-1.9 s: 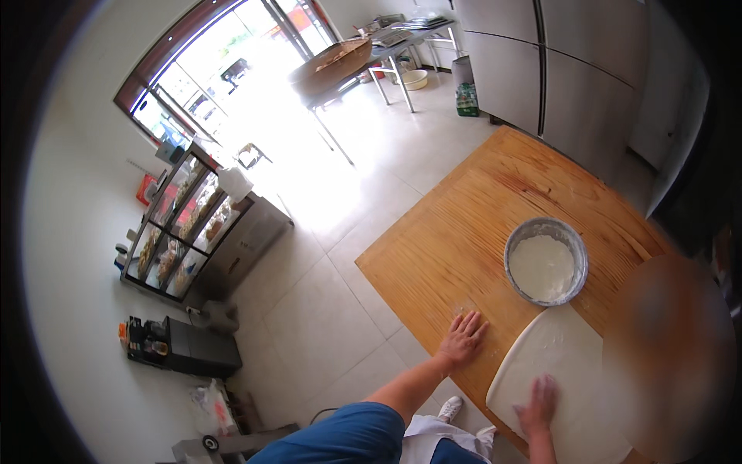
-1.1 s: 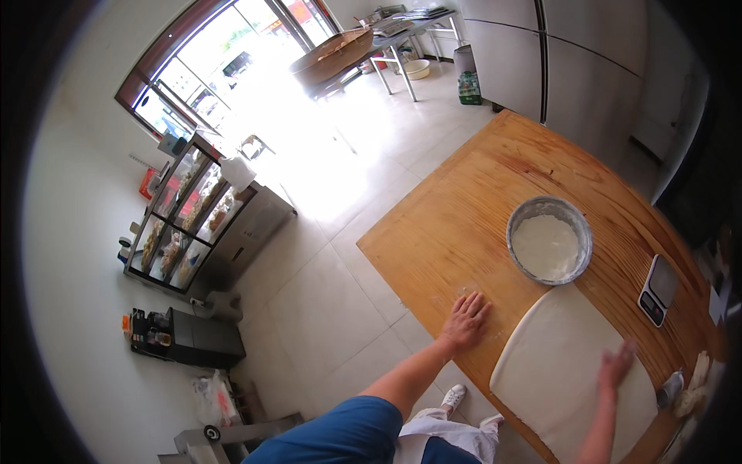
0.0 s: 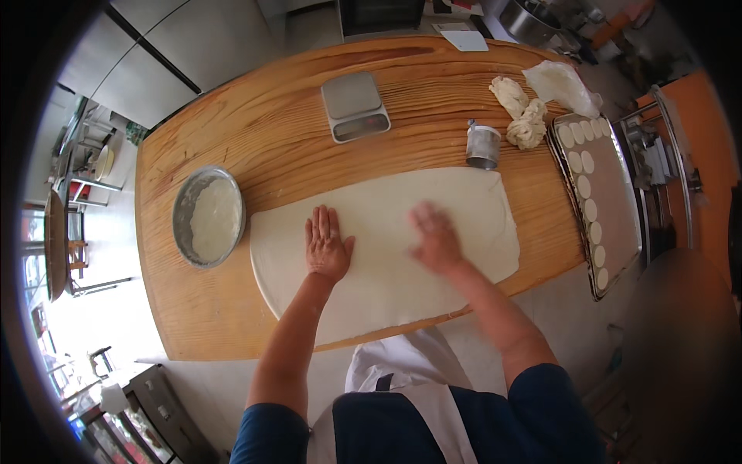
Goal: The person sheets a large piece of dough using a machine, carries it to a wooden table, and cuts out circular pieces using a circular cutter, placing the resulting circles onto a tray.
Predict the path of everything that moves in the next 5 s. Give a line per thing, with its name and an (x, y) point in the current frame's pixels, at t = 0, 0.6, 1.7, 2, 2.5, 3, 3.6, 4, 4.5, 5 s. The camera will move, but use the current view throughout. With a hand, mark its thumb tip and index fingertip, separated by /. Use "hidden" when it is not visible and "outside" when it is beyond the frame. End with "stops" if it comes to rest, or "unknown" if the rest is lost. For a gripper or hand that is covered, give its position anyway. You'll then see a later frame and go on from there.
round metal dough cutter: (482, 146) (484, 148) (256, 238) (253, 238) (263, 239) (264, 301) (331, 249) stops
round dough disc: hidden hidden hidden hidden hidden hidden (299, 294) (294, 276) (307, 241) (386, 197)
left hand: (351, 239)/(330, 212) (297, 273)/(278, 245) (258, 290)/(238, 277) (263, 287)/(242, 275) (266, 288)/(243, 276) (271, 280)/(288, 267) (277, 284)/(286, 277) (278, 279)/(279, 266) (285, 246)/(289, 230) (248, 279)/(240, 275)
right hand: (411, 248)/(415, 214) (491, 129)/(481, 128) (284, 246)/(282, 223) (283, 244)/(283, 220) (294, 244)/(286, 230) (306, 318)/(304, 298) (358, 193)/(361, 174) (392, 144)/(381, 125) (366, 162)/(371, 139) (388, 192)/(388, 188)

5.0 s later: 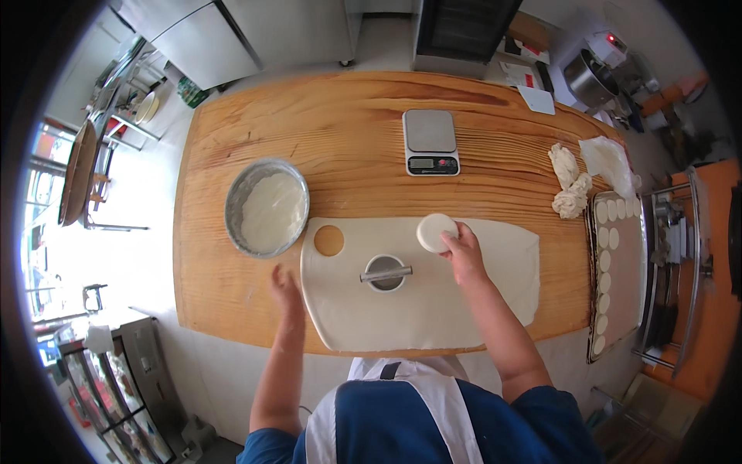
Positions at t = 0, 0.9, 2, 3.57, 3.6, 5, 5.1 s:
round dough disc: (437, 233) (472, 209) (465, 207) (496, 165) stops
right hand: (445, 233)/(443, 227) (475, 214)/(479, 210) (461, 194)/(463, 172) (479, 167)/(487, 153) (480, 171)/(489, 157) (394, 293)/(395, 275) (383, 291)/(387, 270)

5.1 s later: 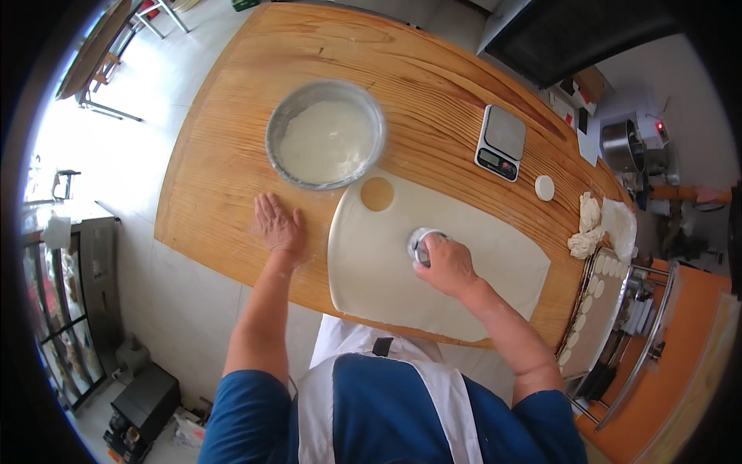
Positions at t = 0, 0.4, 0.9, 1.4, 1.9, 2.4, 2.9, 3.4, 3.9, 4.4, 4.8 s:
round metal dough cutter: (423, 246) (380, 229) (394, 236) (391, 229) (384, 265) (390, 266) (388, 295) (379, 293) (547, 222) (559, 224) (563, 255)
left hand: (294, 212)/(267, 197) (289, 224)/(274, 198) (294, 227)/(278, 200) (295, 222)/(278, 196) (293, 222)/(278, 198) (292, 220)/(276, 196) (293, 220)/(277, 196) (290, 220)/(275, 196) (282, 214)/(260, 198) (280, 212)/(261, 198) (264, 244)/(264, 239)
right hand: (414, 264)/(426, 245) (359, 245)/(375, 226) (366, 245)/(382, 230) (370, 252)/(379, 234) (359, 281)/(373, 266) (369, 290)/(382, 275) (364, 311)/(380, 300) (371, 315)/(375, 304) (545, 229)/(557, 232) (559, 224)/(570, 226) (562, 260)/(571, 263)

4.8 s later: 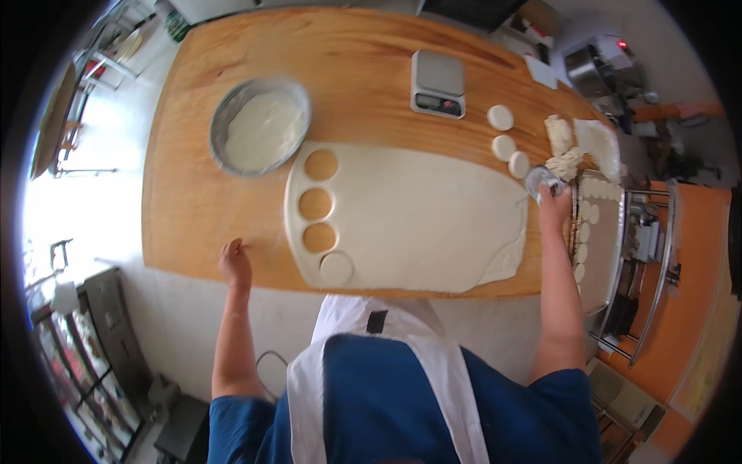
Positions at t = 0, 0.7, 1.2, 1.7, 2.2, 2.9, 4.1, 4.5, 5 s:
round metal dough cutter: (543, 183) (450, 259) (465, 270) (464, 247) (368, 165) (364, 166) (363, 199) (386, 204) (412, 219)
round dough disc: (336, 268) (372, 223) (401, 188) (496, 151) stops
left hand: (239, 244)/(238, 240) (347, 287)/(355, 257) (397, 192)/(406, 178) (337, 208)/(342, 202) (232, 233)/(208, 236) unknown
right hand: (538, 186)/(550, 188) (445, 275)/(461, 264) (458, 285)/(468, 279) (459, 259)/(471, 251) (361, 181)/(379, 161) (359, 174)/(377, 159) (365, 218)/(367, 199) (382, 221)/(398, 198) (413, 241)/(424, 218)

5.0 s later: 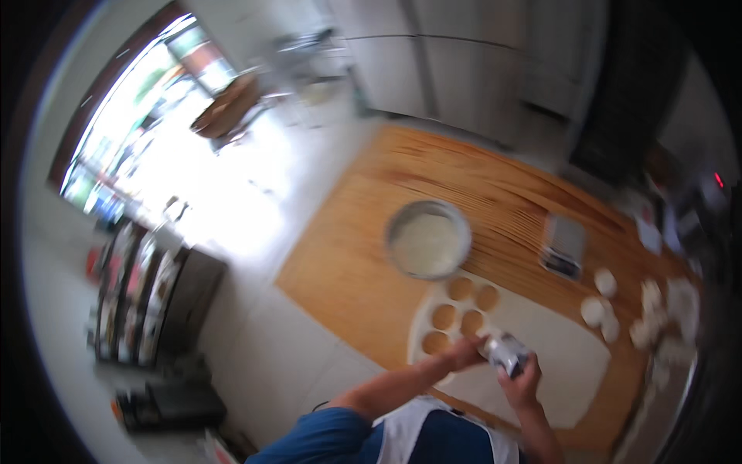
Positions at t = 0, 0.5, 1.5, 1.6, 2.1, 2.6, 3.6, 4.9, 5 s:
round metal dough cutter: (504, 353) (604, 308) (605, 342) (605, 346) (592, 362) (603, 366) (593, 370) (461, 357) (463, 355)
round dough disc: hidden (566, 287) (564, 263) (552, 253) (599, 263) stops
left hand: (487, 336)/(493, 338) (569, 286)/(568, 281) (566, 266)/(562, 257) (554, 252)/(548, 245) (520, 211)/(520, 203) (530, 212)/(527, 204) (561, 255)/(559, 251) (384, 327)/(385, 307) (385, 326)/(386, 306)
right hand: (499, 370)/(514, 354) (593, 316)/(609, 310) (598, 349)/(608, 349) (597, 351)/(606, 352) (587, 371)/(596, 371) (594, 374)/(604, 374) (584, 378)/(595, 378) (456, 368)/(466, 355) (458, 371)/(466, 357)

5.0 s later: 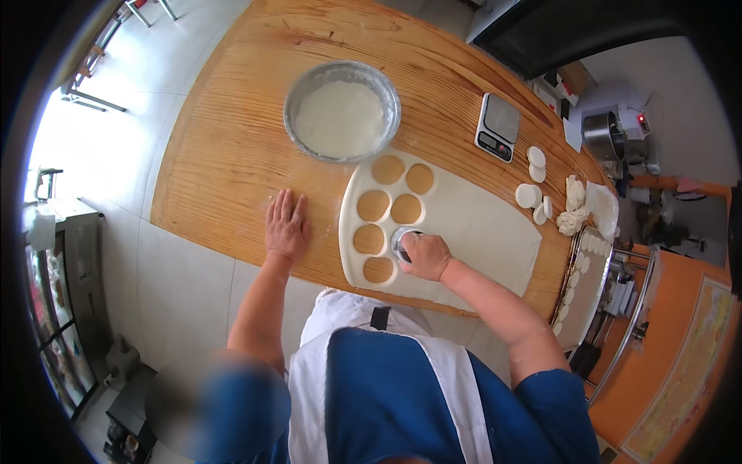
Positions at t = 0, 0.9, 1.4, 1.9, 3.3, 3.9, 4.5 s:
round metal dough cutter: (403, 244) (445, 194) (441, 222) (433, 224) (546, 198) (574, 217) (531, 287)
round dough disc: hidden hidden hidden hidden (444, 188) (471, 113) (470, 116)
left hand: (303, 223)/(301, 198) (300, 231)/(295, 204) (300, 223)/(295, 198) (299, 228)/(294, 202) (456, 184)/(450, 171) (458, 93)/(457, 88) (480, 110)/(478, 95)
right hand: (402, 262)/(408, 246) (440, 200)/(453, 186) (434, 227)/(452, 216) (432, 240)/(437, 224) (553, 194)/(553, 200) (574, 228)/(573, 228) (535, 285)/(535, 288)

